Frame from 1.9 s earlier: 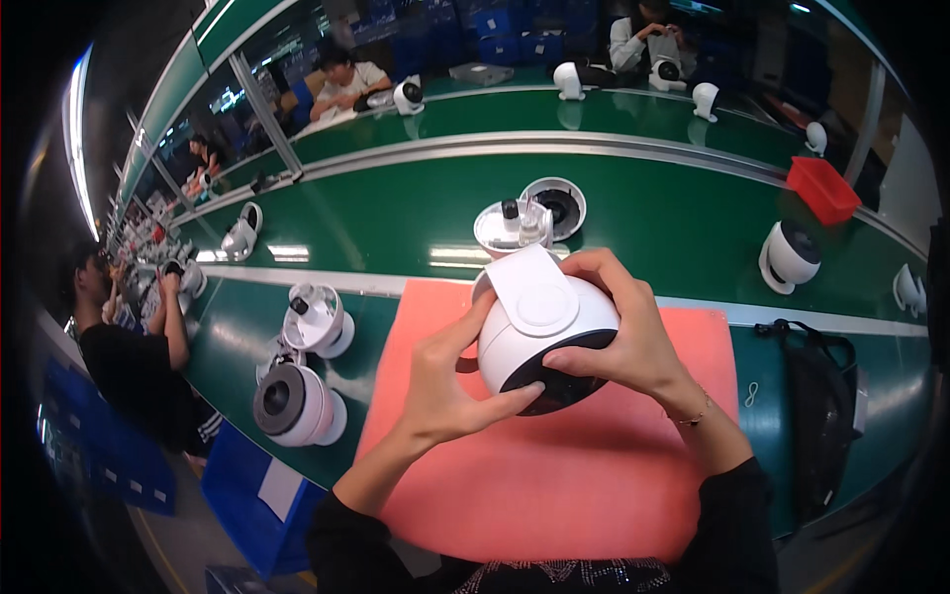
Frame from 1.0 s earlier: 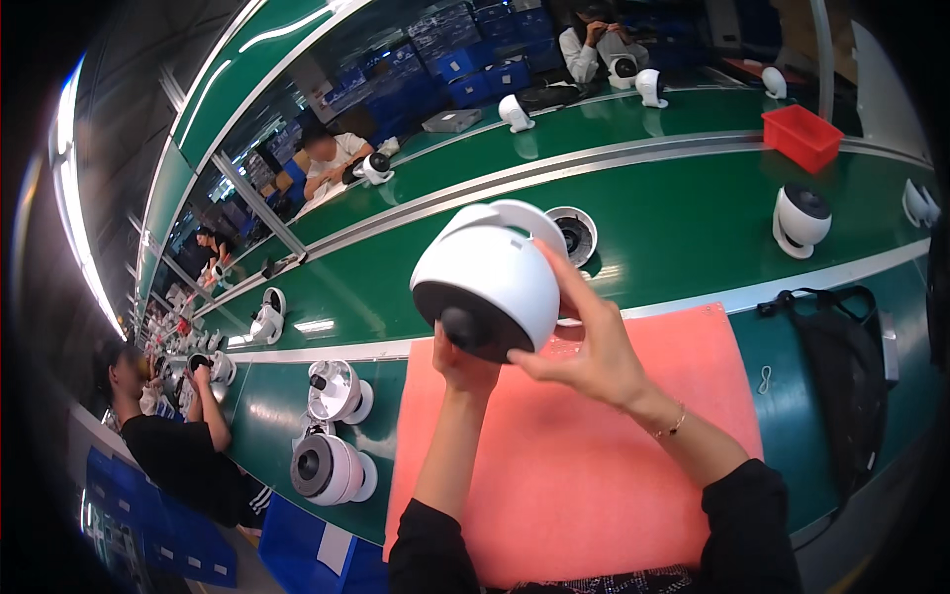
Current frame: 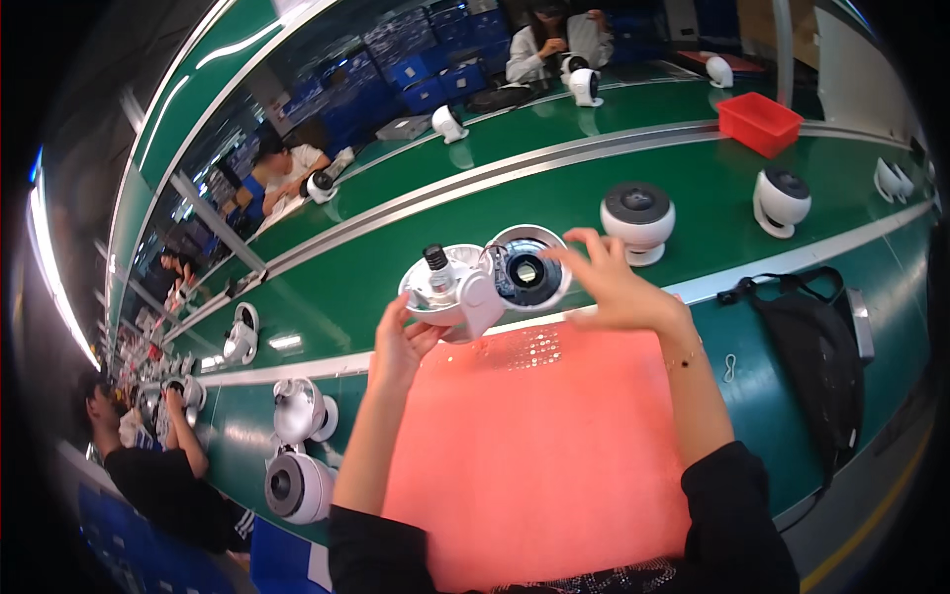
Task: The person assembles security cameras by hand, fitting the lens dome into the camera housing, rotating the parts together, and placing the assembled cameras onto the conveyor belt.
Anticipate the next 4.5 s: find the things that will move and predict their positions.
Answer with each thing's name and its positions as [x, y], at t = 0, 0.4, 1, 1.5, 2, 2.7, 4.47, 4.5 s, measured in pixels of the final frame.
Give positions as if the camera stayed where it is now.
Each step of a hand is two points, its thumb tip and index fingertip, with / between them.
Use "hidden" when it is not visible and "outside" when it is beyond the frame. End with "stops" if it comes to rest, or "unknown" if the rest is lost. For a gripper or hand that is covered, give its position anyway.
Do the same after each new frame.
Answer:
white dome security camera: [478, 285] [414, 352] [453, 497] [462, 487] [460, 487] [461, 483] [429, 475] [418, 466]
left hand: [403, 291]/[425, 299] [330, 331]/[358, 326] [474, 404]/[483, 396] [449, 536]/[430, 498] [473, 543]/[453, 502] [467, 520]/[435, 520] [460, 512]/[435, 464] [458, 513]/[420, 456]
right hand: [584, 309]/[551, 258] [542, 340]/[531, 334] [536, 490]/[500, 462] [518, 470]/[508, 441] [497, 475]/[501, 447] [479, 436]/[525, 426] [450, 470]/[456, 428] [445, 476]/[447, 424]

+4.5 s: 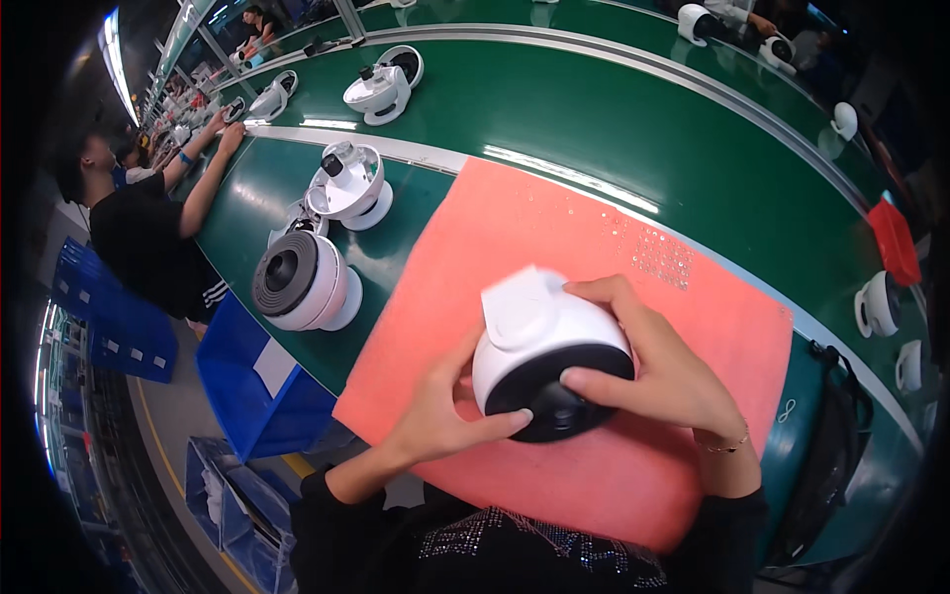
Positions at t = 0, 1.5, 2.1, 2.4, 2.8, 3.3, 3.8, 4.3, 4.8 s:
white dome security camera: [551, 359] [798, 198] [797, 211] [762, 200] [779, 213] [828, 257] stops
white dome security camera: [382, 86] [382, 86] [382, 86] [382, 86] [471, 85] [563, 149] [596, 300] [550, 422] [535, 401]
left hand: [528, 418]/[502, 316] [686, 244]/[681, 181] [624, 235]/[629, 214] [477, 105]/[440, 125] [442, 98]/[433, 103] [473, 93]/[476, 117] [497, 157]/[521, 164] [534, 264]/[546, 280] [508, 427]/[497, 378]
right hand: [566, 381]/[576, 303] [789, 200]/[725, 177] [767, 256]/[775, 176] [778, 214]/[765, 207] [777, 220]/[814, 239] [641, 284]/[599, 237] [691, 371]/[725, 329] [598, 399]/[613, 343] [570, 374]/[601, 357]

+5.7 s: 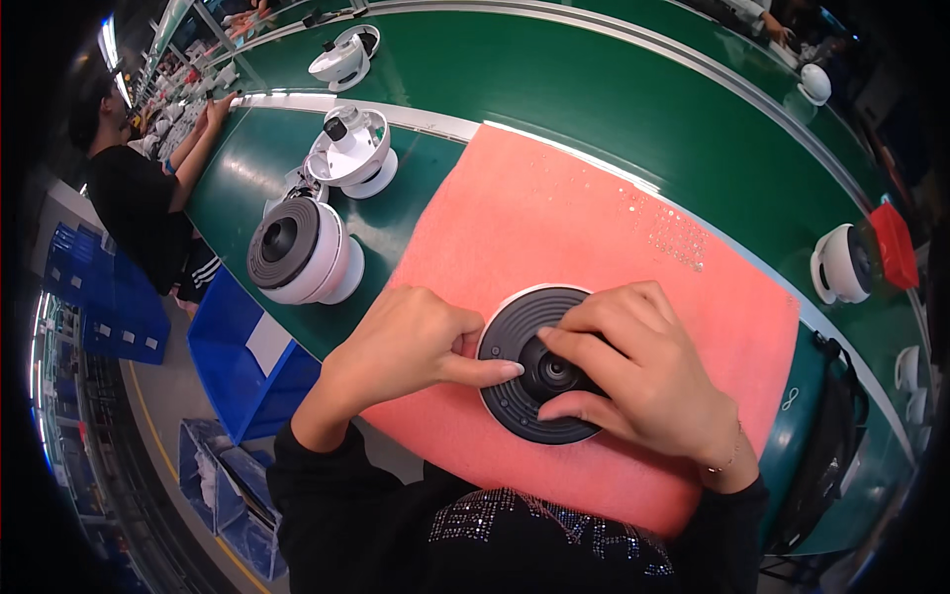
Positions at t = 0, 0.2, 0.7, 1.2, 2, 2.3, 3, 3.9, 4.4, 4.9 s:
white dome security camera: [549, 364] [547, 358] [578, 344] [748, 274] [765, 174] [785, 183] [797, 162] [773, 169] [808, 197] [808, 197]
white dome security camera: [344, 58] [344, 58] [344, 58] [344, 58] [344, 58] [344, 58] [344, 58] [344, 58] [470, 56] [494, 50]
left hand: [513, 373]/[447, 358] [506, 372]/[444, 355] [535, 415]/[522, 288] [504, 338]/[518, 202] [627, 271]/[625, 234] [600, 317]/[617, 249] [691, 180]/[658, 111] [662, 192]/[653, 149] [473, 67]/[448, 88] [450, 60]/[448, 70]
right hand: [563, 398]/[569, 346] [571, 436]/[530, 368] [567, 395]/[588, 276] [616, 371]/[667, 179] [744, 171]/[695, 167] [784, 189]/[739, 190] [769, 180]/[747, 153] [765, 178]/[748, 192] [702, 200]/[704, 196] [695, 204]/[691, 191]

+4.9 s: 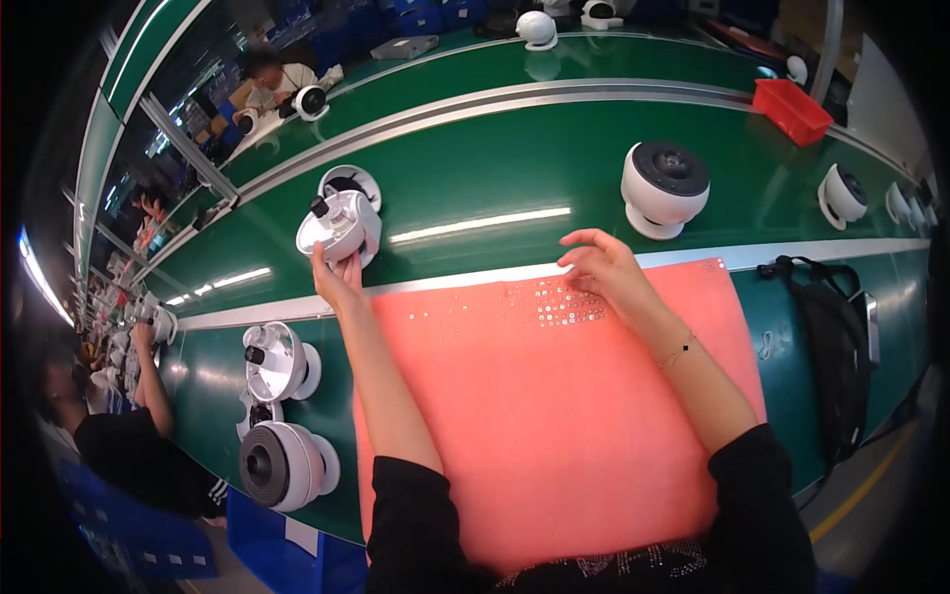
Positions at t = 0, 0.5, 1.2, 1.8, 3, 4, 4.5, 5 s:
white dome security camera: [340, 220] [437, 217] [420, 229] [420, 334] [541, 460] [558, 445] [561, 442] [557, 448]
left hand: [315, 242]/[322, 246] [350, 204]/[392, 209] [332, 209]/[381, 227] [363, 235]/[390, 231] [539, 468]/[483, 466] [526, 455]/[475, 463] stops
right hand: [574, 256]/[567, 244] [569, 293]/[516, 265] [578, 327]/[519, 296] [610, 365]/[595, 365] [576, 392]/[600, 384] [562, 376]/[594, 362] [568, 389]/[599, 365] [582, 482]/[535, 441]

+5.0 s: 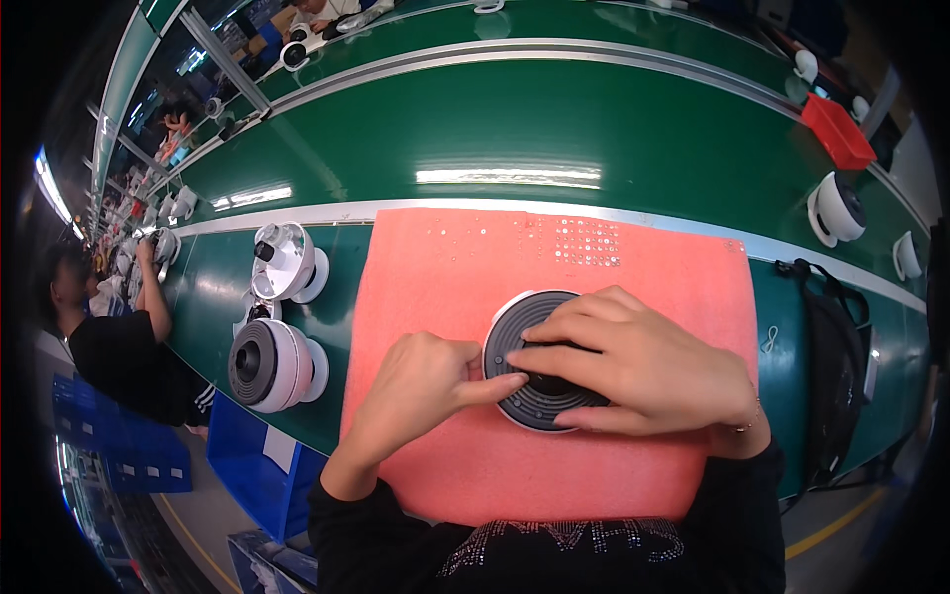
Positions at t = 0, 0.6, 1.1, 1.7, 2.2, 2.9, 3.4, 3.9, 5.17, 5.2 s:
white dome security camera: [552, 361] [539, 318] [600, 298] [583, 202] [675, 152] [622, 151] [774, 187] stops
white dome security camera: [287, 264] [287, 264] [287, 264] [287, 264] [287, 264] [287, 264] [287, 264] [287, 264] [259, 285] [262, 281]
left hand: [518, 384]/[467, 383] [523, 402]/[469, 273] [553, 373]/[508, 237] [475, 275]/[480, 213] [446, 217]/[479, 160] [571, 233]/[553, 192] [605, 335]/[605, 273] [599, 338]/[590, 274] [292, 244]/[302, 264] [290, 250]/[301, 274]
right hand: [568, 416]/[529, 360] [540, 373]/[545, 250] [564, 360]/[595, 231] [561, 296]/[591, 152] [528, 277]/[627, 138] [651, 150]/[616, 161] [638, 174]/[638, 183] [580, 243]/[573, 234] [577, 241]/[574, 240] [574, 243]/[572, 242]

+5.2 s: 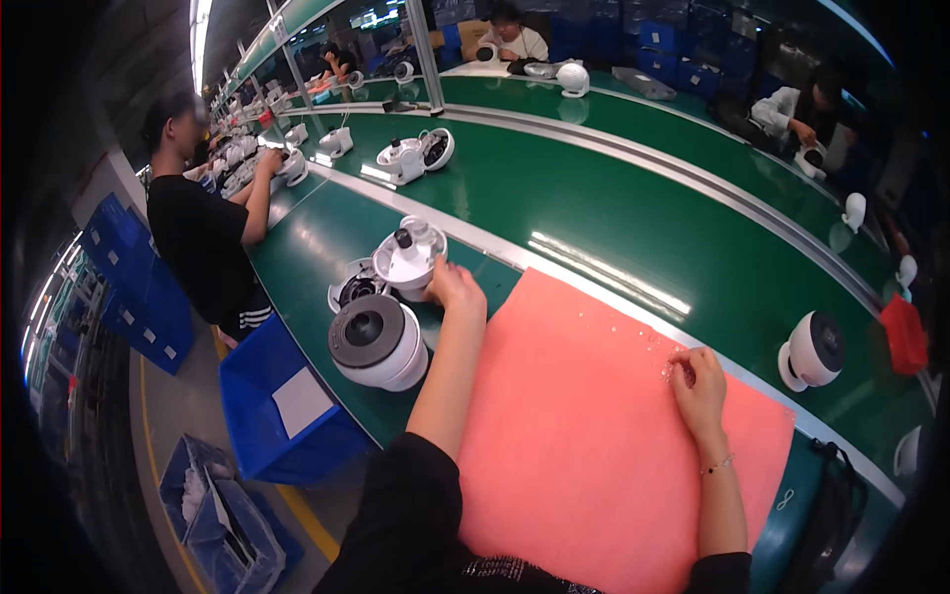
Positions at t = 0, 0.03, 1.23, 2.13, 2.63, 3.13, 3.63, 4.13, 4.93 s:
white dome security camera: [404, 263] [408, 261] [684, 313] [640, 442] [631, 434] [632, 431] [627, 432] [630, 428] [637, 426]
left hand: [444, 245]/[437, 266] [439, 249]/[431, 273] [574, 242]/[605, 262] [588, 420]/[632, 398] [596, 546]/[597, 488] [596, 536]/[594, 487] [593, 512]/[591, 480] [600, 534]/[620, 482] [614, 493]/[628, 451]
right hand: [684, 367]/[682, 366] [681, 368]/[679, 366] [724, 385]/[768, 337] [685, 527]/[695, 530] [662, 536]/[679, 485] [653, 529]/[674, 479] [627, 556]/[650, 498] [615, 550]/[634, 489] [632, 512]/[659, 466]

